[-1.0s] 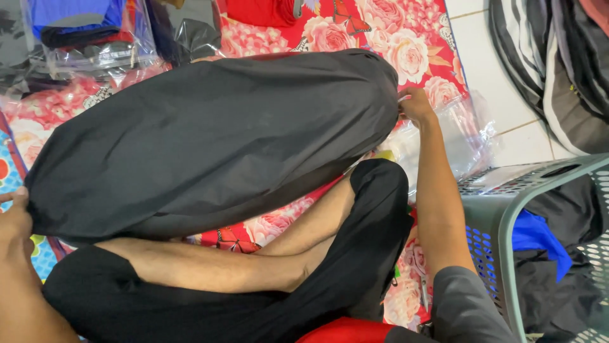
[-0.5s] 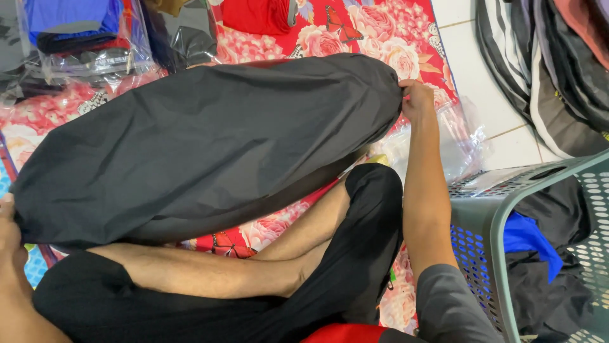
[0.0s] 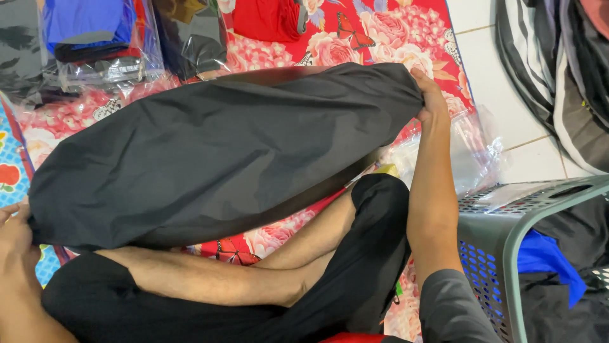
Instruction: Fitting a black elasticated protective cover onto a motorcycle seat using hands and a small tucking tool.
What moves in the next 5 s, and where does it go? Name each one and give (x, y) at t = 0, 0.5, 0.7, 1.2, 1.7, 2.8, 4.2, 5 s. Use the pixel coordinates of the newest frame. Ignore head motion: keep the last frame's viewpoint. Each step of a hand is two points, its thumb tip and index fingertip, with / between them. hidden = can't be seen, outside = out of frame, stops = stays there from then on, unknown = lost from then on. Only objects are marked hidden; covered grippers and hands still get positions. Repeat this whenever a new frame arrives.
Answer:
black elasticated seat cover: (228, 157) (229, 150) (229, 153) (224, 151) (224, 153) (219, 152) (242, 152) (189, 178)
left hand: (23, 200)/(21, 200) (33, 205)/(36, 202) (33, 208)/(35, 207) (34, 206)/(45, 206) (31, 207)/(39, 205) (16, 230)/(28, 226) (36, 215)/(39, 216) outside
right hand: (412, 79)/(410, 71) (387, 84)/(386, 83) (392, 98)/(389, 99) (403, 123)/(398, 117) (401, 145)/(398, 139) (378, 151)/(387, 149) (174, 269)/(176, 265) (13, 214)/(32, 202)

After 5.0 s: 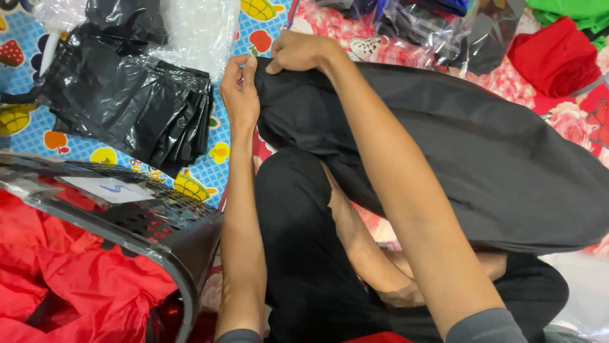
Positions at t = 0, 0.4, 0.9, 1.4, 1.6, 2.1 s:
black elasticated seat cover: (433, 152) (428, 148) (423, 139) (424, 138) (427, 143) (436, 136)
left hand: (254, 63)/(256, 62) (245, 102)/(262, 105) (247, 118)/(250, 121) (248, 114)/(254, 120) (252, 116)/(254, 118) (270, 108)/(275, 98)
right hand: (271, 66)/(284, 67) (271, 59)/(275, 54) (272, 57)/(273, 54) (279, 55)/(278, 52) (281, 54)/(279, 48) (288, 43)/(293, 27)

